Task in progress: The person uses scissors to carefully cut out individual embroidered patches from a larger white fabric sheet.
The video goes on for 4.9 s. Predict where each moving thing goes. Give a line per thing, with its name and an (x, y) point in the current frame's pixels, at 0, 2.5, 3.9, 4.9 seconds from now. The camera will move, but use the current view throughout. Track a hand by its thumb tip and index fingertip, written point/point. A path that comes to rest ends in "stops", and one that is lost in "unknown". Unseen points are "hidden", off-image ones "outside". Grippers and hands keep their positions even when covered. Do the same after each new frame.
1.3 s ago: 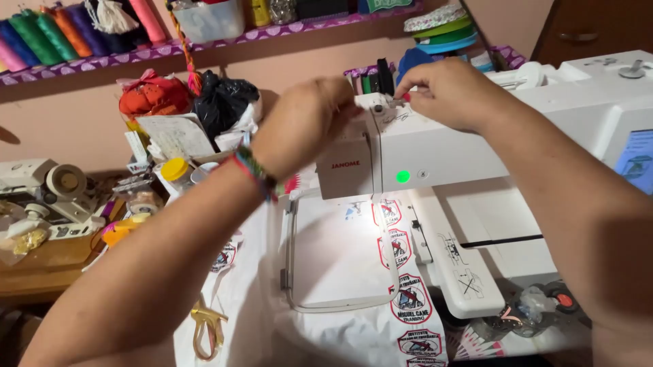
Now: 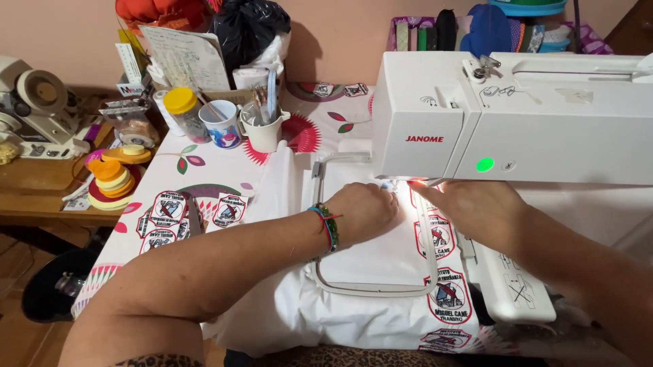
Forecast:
left hand: (369, 212)/(377, 210) (257, 197)/(267, 194) (336, 151)/(326, 141) (391, 210)/(388, 196)
right hand: (454, 194)/(424, 187) (458, 314)/(436, 329) (436, 228)/(457, 233) (413, 193)/(428, 203)

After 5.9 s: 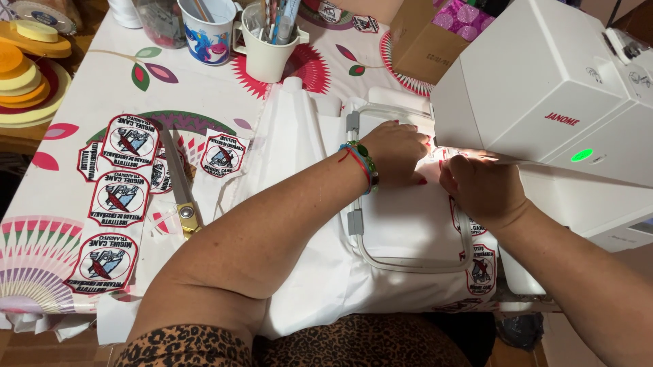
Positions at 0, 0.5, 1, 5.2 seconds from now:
left hand: (426, 180)/(416, 162) (425, 179)/(414, 163) (420, 181)/(416, 164) outside
right hand: (450, 164)/(461, 181) (451, 162)/(462, 179) (445, 156)/(458, 169) outside

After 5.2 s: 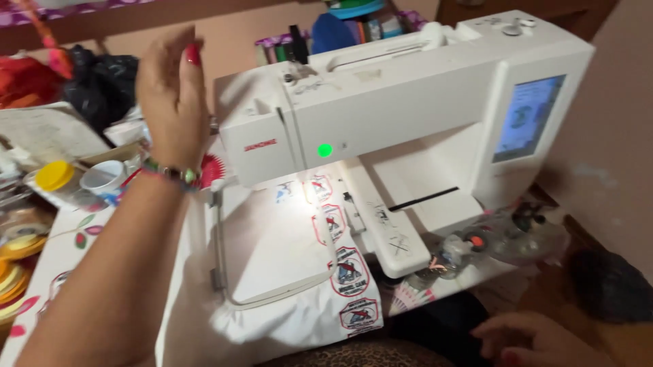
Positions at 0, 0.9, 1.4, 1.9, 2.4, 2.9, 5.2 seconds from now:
gold-handled scissors: hidden (113, 329) (113, 329) (113, 329) (115, 323) outside outside
embroidered patch on white fabric: hidden (145, 269) (145, 269) (145, 269) (145, 269) (145, 269) outside
left hand: (204, 64)/(203, 44) (289, 240)/(284, 189) outside (96, 366)/(80, 354) (115, 321)/(91, 299) outside outside
right hand: (501, 357)/(477, 338) (500, 357)/(473, 336) (430, 348)/(430, 353) (391, 352)/(372, 348) outside outside outside

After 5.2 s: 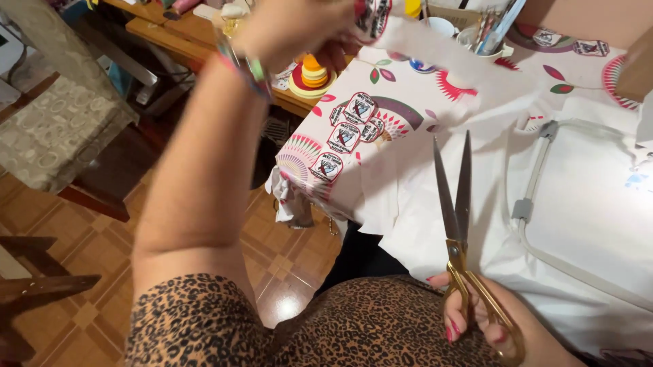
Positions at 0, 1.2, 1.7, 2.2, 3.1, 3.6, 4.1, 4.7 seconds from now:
gold-handled scissors: (457, 255) (400, 221) (408, 224) (398, 213) (427, 214) (500, 233) (455, 230) (420, 247)
embroidered patch on white fabric: (372, 17) (347, 185) (352, 187) (349, 175) (364, 189) (433, 283) (387, 241) (367, 219)
left hand: (357, 30)/(361, 53) (355, 176)/(358, 155) (360, 178)/(363, 157) (360, 168)/(362, 149) (377, 188)/(375, 183) (444, 293)/(443, 281) (408, 246)/(408, 221) (384, 217)/(378, 220)
right hand: (495, 336)/(431, 282) (400, 272)/(390, 243) (409, 269)/(397, 251) (403, 251)/(389, 247) (427, 256)/(409, 245) (457, 285)/(462, 258) (444, 285)/(443, 256) (421, 295)/(412, 276)

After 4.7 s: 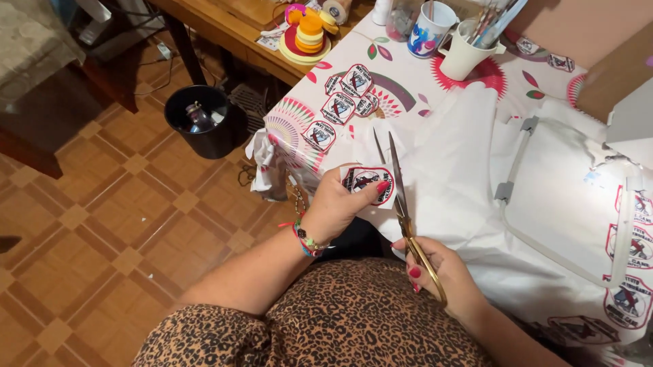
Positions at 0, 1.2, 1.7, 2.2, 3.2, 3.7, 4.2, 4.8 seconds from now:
gold-handled scissors: (405, 222) (407, 223) (408, 225) (408, 231) stops
embroidered patch on white fabric: (367, 186) (373, 193) (373, 195) (369, 196) (374, 202) (372, 202) (368, 203) (364, 194)
left hand: (383, 186)/(375, 189) (390, 196)/(383, 196) (390, 197)/(383, 196) (386, 200)/(379, 199) (389, 206)/(383, 204) (388, 211)/(384, 206) (381, 213)/(378, 205) (374, 195)/(371, 186)
right hand: (405, 266)/(395, 249) (413, 269)/(398, 254) (413, 271)/(401, 260) (414, 276)/(402, 263) (417, 278)/(406, 263) (418, 279)/(407, 267) (412, 282)/(406, 270) (411, 281)/(409, 272)

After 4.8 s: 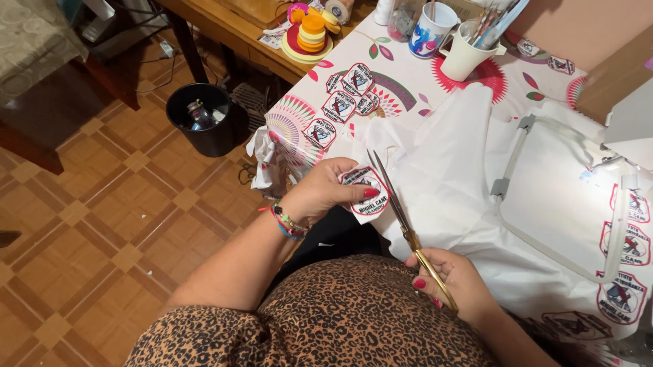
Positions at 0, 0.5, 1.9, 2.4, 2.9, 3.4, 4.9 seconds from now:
gold-handled scissors: (409, 233) (409, 234) (408, 231) (402, 202) (403, 172) (403, 166) (399, 158)
embroidered patch on white fabric: (364, 192) (367, 189) (368, 197) (369, 175) (373, 145) (372, 133) (373, 144)
left hand: (374, 192)/(371, 184) (379, 189)/(368, 195) (382, 194)/(374, 200) (383, 166)/(372, 175) (386, 136)/(389, 138) (385, 126)/(393, 122) (387, 125)/(387, 130)
right hand: (410, 278)/(407, 269) (415, 275)/(401, 263) (410, 275)/(405, 266) (405, 246)/(396, 239) (399, 214)/(395, 212) (397, 206)/(397, 207) (390, 191)/(392, 201)

